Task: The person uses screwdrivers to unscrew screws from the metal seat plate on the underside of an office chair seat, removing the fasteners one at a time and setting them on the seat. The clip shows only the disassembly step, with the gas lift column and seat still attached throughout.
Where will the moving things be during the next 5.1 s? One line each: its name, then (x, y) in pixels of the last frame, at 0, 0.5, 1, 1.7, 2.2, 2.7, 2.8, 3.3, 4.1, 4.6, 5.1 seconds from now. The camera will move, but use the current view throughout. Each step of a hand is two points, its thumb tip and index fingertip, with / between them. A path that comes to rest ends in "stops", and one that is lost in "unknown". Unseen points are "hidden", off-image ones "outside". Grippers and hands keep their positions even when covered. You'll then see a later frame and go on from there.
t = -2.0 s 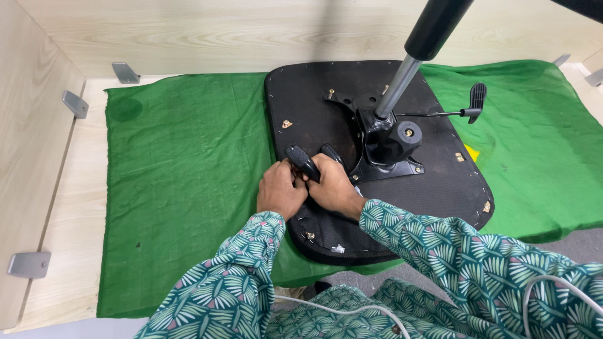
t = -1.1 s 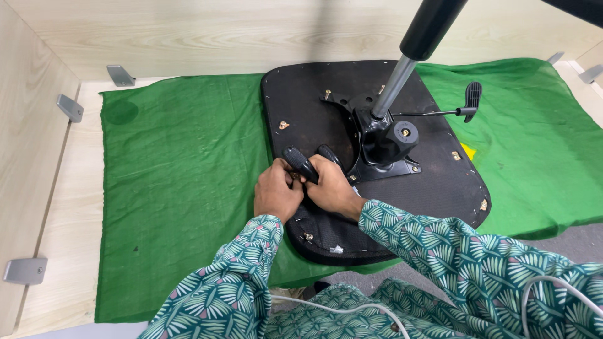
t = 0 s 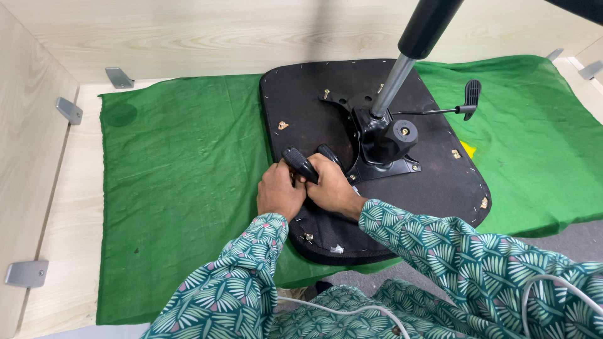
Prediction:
short black-handled screwdriver: (309, 173) (311, 172) (337, 155) (341, 195) (340, 203) (337, 203) (334, 200) (335, 202) (346, 170) (314, 217) (314, 215)
left hand: (303, 178)/(294, 172) (300, 180)/(294, 175) (299, 227)/(303, 210) (316, 243)/(311, 231) (317, 239)/(312, 232) (318, 240)/(311, 233) (318, 239)/(311, 233) (317, 241)/(310, 234) (317, 241)/(310, 236) (312, 245)/(310, 229) (313, 243)/(311, 227)
right hand: (309, 183)/(304, 180) (308, 184)/(305, 180) (327, 161)/(324, 156) (327, 208)/(326, 202) (321, 222)/(324, 208) (325, 226)/(312, 210) (323, 224)/(308, 208) (312, 220)/(325, 211) (323, 182)/(320, 177) (306, 241)/(318, 233) (304, 235)/(321, 228)

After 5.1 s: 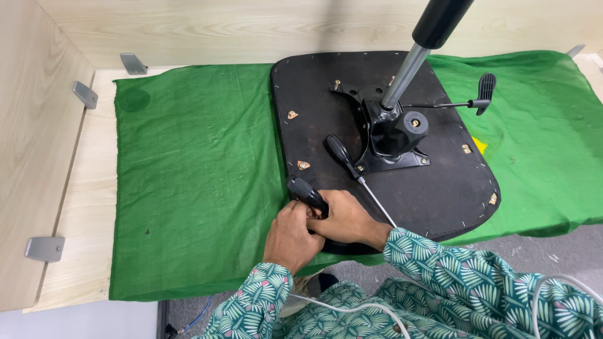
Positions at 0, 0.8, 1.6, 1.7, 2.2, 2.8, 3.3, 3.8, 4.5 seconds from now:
short black-handled screwdriver: (318, 203) (317, 203) (319, 201) (319, 201) (341, 164) (340, 182) (326, 200) (325, 192) (319, 194)
right hand: (307, 223)/(324, 217) (309, 222)/(319, 217) (308, 224)/(321, 217) (308, 224)/(322, 217) (326, 163)/(326, 175) (316, 198)/(323, 193) (316, 220)/(314, 202) (313, 214)/(309, 205) (313, 218)/(306, 202)

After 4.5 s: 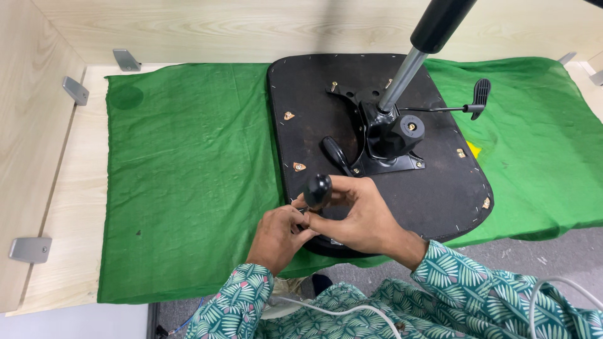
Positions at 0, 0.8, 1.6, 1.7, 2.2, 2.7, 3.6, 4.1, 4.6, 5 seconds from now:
short black-handled screwdriver: (316, 195) (325, 185) (327, 202) stops
long black-handled flathead screwdriver: (346, 169) (346, 169) (348, 172) (349, 171) (345, 154) (324, 120) (314, 113) (304, 108) (311, 112) (325, 127)
left hand: (315, 233)/(308, 224) (309, 203)/(301, 201) (300, 178)/(298, 163) (299, 175)/(298, 164) (297, 173)/(298, 165) (297, 179)/(296, 163) (299, 168)/(296, 167) stops
right hand: (309, 219)/(302, 202) (317, 195)/(330, 176) (337, 169)/(343, 158) (342, 176)/(347, 162) (336, 141)/(350, 123) (328, 115)/(343, 80) (318, 111)/(351, 78) (308, 117)/(315, 99) (313, 114)/(314, 98) (308, 134)/(317, 124)

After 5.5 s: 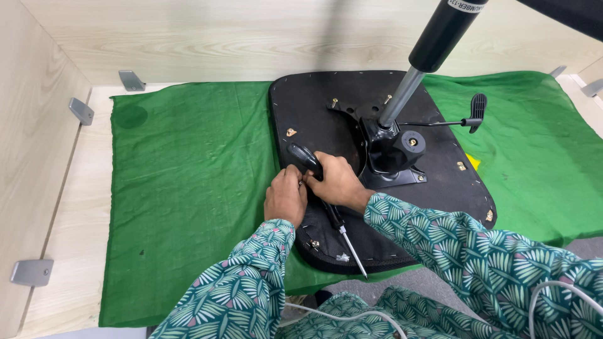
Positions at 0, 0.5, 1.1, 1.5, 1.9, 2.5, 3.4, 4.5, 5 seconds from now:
long black-handled flathead screwdriver: (319, 175) (321, 177) (318, 177) (322, 175) (330, 169) (356, 151) (353, 176) (355, 211) (365, 206)
left hand: (303, 185)/(298, 180) (306, 188)/(298, 183) (303, 186)/(297, 183) (302, 184)/(297, 177) (304, 202)/(303, 184) (307, 222)/(314, 207) (321, 247)/(313, 220) (323, 246)/(320, 235) (322, 247)/(322, 236)
right hand: (308, 177)/(314, 174) (303, 181)/(315, 178) (303, 180)/(311, 177) (307, 191)/(320, 177) (317, 187)/(323, 168) (338, 149)/(339, 142) (344, 165)/(345, 158) (343, 221)/(347, 194) (355, 211)/(364, 183)

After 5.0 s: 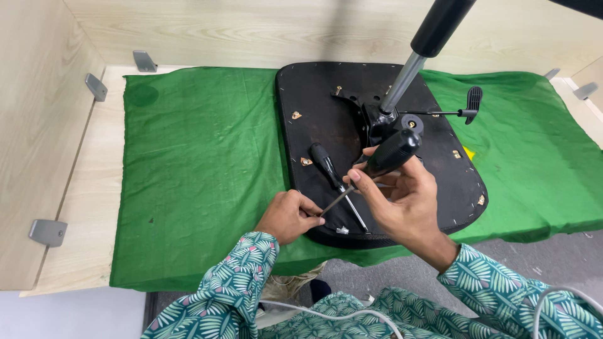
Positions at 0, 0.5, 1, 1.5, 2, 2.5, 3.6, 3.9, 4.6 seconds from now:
long black-handled flathead screwdriver: (366, 173) (366, 176) (367, 167) (364, 161) (377, 165) (371, 175) (370, 171) (376, 165) (371, 168)
right hand: (356, 177)/(365, 152) (357, 172)/(365, 162) (352, 166)/(367, 155) (351, 166)/(359, 146) (373, 163)/(380, 143) (364, 171)/(373, 154) (361, 175)/(369, 156) (372, 166)/(382, 127) (364, 167)/(377, 139)

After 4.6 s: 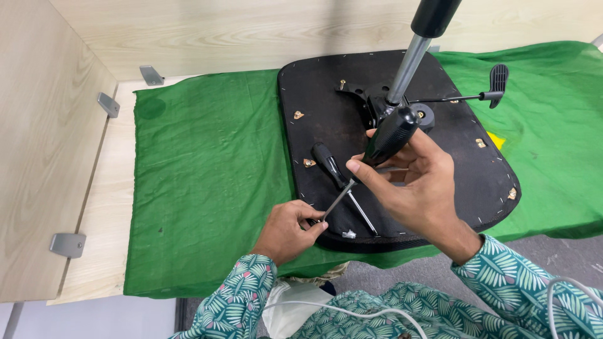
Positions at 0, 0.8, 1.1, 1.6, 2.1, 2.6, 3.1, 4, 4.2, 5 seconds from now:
long black-handled flathead screwdriver: (364, 168) (347, 179) (366, 169) (360, 174) (361, 180) (368, 169) (342, 196) (342, 209) (343, 209) (353, 179)
left hand: (325, 227)/(325, 215) (326, 231)/(324, 219) (324, 229)/(323, 213) (325, 224)/(324, 213) (328, 226)/(326, 214) (331, 227)/(327, 215) (324, 228)/(325, 221) (334, 220)/(319, 215) (336, 220)/(321, 214) (329, 233)/(322, 220)
right hand: (356, 166)/(369, 135) (344, 191)/(346, 158) (360, 169)/(369, 140) (350, 174)/(364, 148) (346, 186)/(366, 166) (359, 178)/(348, 153) (332, 209)/(342, 206) (331, 213)/(330, 210) (330, 209)/(330, 209) (335, 167)/(335, 168)

